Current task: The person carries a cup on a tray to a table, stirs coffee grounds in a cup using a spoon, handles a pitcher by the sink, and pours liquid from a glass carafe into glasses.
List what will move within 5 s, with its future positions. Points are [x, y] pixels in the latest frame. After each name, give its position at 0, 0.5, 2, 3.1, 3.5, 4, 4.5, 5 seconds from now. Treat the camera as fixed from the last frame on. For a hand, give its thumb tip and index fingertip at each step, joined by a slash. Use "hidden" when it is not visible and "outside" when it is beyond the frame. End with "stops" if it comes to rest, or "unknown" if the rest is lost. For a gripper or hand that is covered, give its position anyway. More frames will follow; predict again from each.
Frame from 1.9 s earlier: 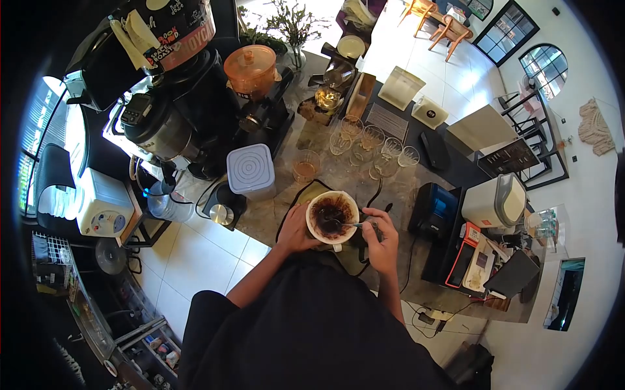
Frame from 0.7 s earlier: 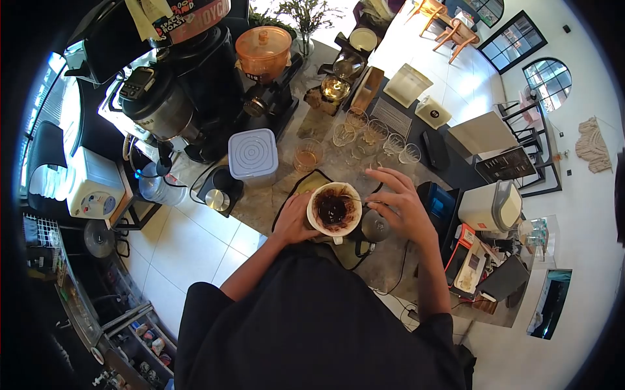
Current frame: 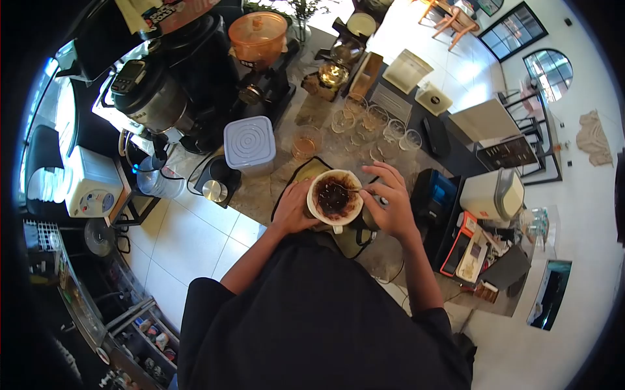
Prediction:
metal spoon: [353, 190] [357, 197] [357, 195] [336, 181] [317, 186] hidden hidden hidden
dark gooseneck kettle: [373, 214] [373, 214] [373, 214] [373, 214] [375, 212] [377, 211] [402, 216] [405, 222]
left hand: [321, 219]/[317, 180] [323, 222]/[318, 182] [304, 187]/[304, 176] [343, 188]/[341, 182] [321, 191]/[315, 188] [315, 190]/[311, 182] [303, 192]/[299, 188] [305, 197]/[297, 191]
right hand: [362, 198]/[364, 196] [363, 201]/[369, 190] [346, 223]/[357, 198] [328, 223]/[344, 209] [330, 229]/[344, 215] [368, 229]/[360, 232] [408, 231]/[398, 233] [414, 229]/[411, 229]

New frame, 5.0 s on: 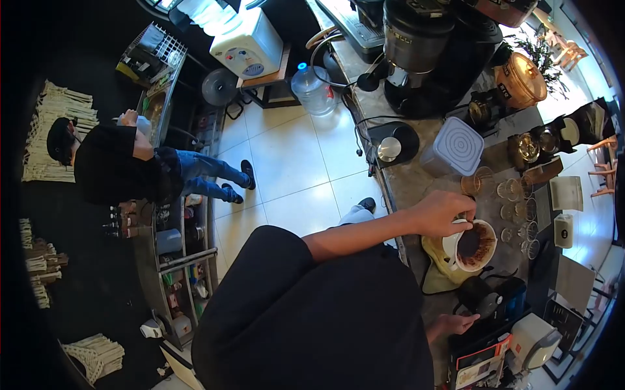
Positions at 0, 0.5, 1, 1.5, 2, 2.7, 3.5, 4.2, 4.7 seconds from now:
metal spoon: hidden hidden [460, 224] [466, 225] [469, 233] [468, 226] hidden hidden hidden
left hand: [468, 228]/[466, 218] [469, 232]/[466, 221] [469, 231]/[470, 222] [473, 226]/[474, 221] [476, 239]/[479, 234] [474, 232]/[477, 226] [402, 224]/[410, 197] [188, 179]/[194, 188] [158, 184]/[161, 185]
right hand: [478, 314]/[474, 312] [475, 314]/[473, 315] [435, 258]/[468, 259] [433, 244]/[449, 242] [437, 245]/[455, 240] [435, 245]/[452, 241] [440, 247]/[461, 260] [284, 155]/[282, 164] [191, 136]/[193, 137]

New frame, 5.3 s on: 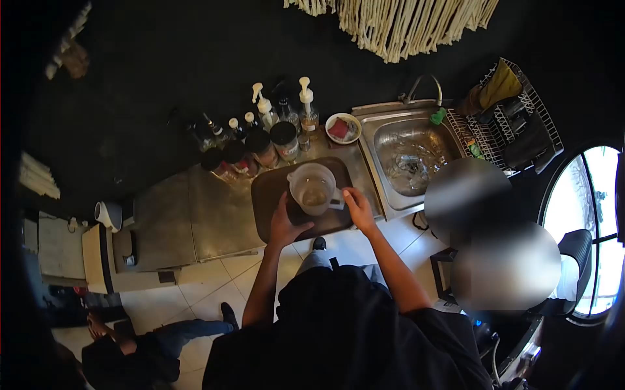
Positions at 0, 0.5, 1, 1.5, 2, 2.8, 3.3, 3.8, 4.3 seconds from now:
translucent plastic pitcher: [313, 189] [315, 184] [292, 138] [298, 116] [297, 123] [287, 114] [286, 109] [309, 162] [314, 181]
left hand: [308, 219]/[289, 196] [293, 235]/[282, 180] [215, 146]/[277, 143] [203, 136]/[274, 123] [202, 139]/[269, 124] [209, 146]/[275, 135] [190, 145]/[260, 126] [321, 204]/[311, 158] [317, 213]/[307, 179]
right hand: [344, 194]/[343, 196] [350, 183]/[348, 193] [352, 208]/[362, 198] [366, 228]/[368, 206] [377, 272]/[367, 228] [341, 210]/[350, 221] [360, 291]/[355, 237] [339, 191]/[340, 200] [333, 204]/[332, 212]

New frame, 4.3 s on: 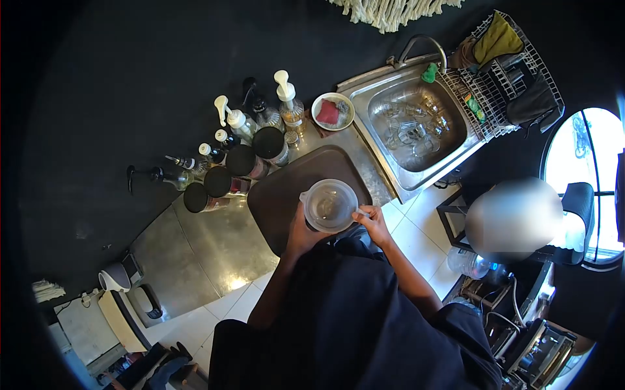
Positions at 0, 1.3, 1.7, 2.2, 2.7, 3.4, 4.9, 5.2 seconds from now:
translucent plastic pitcher: [330, 206] [351, 186] [352, 186] [372, 199] hidden hidden hidden hidden
left hand: [338, 231]/[315, 193] [348, 214]/[331, 175] [343, 215]/[331, 195] [422, 275]/[418, 276] [446, 341]/[443, 338] outside outside outside
right hand: [352, 215]/[351, 222] [371, 196]/[367, 198] [379, 211]/[380, 203] [413, 285]/[408, 283] [442, 357]/[436, 356] outside outside outside

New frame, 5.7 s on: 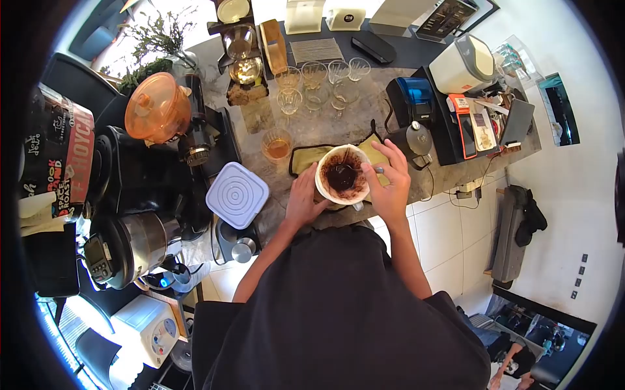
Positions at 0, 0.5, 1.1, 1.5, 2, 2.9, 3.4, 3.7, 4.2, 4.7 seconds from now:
metal spoon: [365, 170] [354, 168] [352, 173] [351, 174] [354, 172] stops

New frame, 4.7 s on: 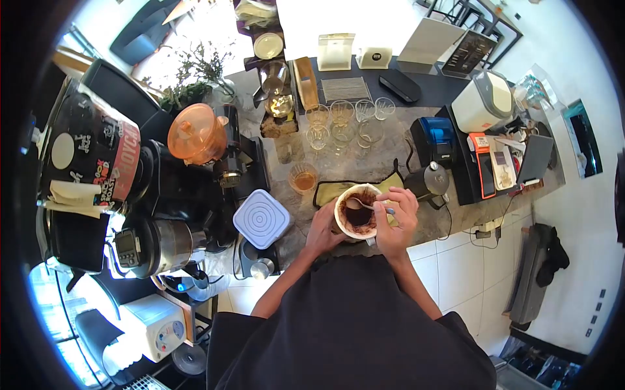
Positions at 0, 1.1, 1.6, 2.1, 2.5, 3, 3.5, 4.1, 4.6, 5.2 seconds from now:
metal spoon: [368, 207] [363, 210] [379, 213] [377, 216] [379, 217] [379, 210] [378, 208] [379, 205] stops
left hand: [351, 233]/[340, 198] [362, 230]/[330, 212] [363, 228]/[330, 211] unknown
right hand: [375, 204]/[377, 207] [377, 210]/[391, 206] [384, 208]/[391, 205] [382, 213]/[387, 209] [386, 210]/[386, 204] [385, 208]/[385, 203] [384, 207]/[386, 204] [385, 204]/[386, 200] stops

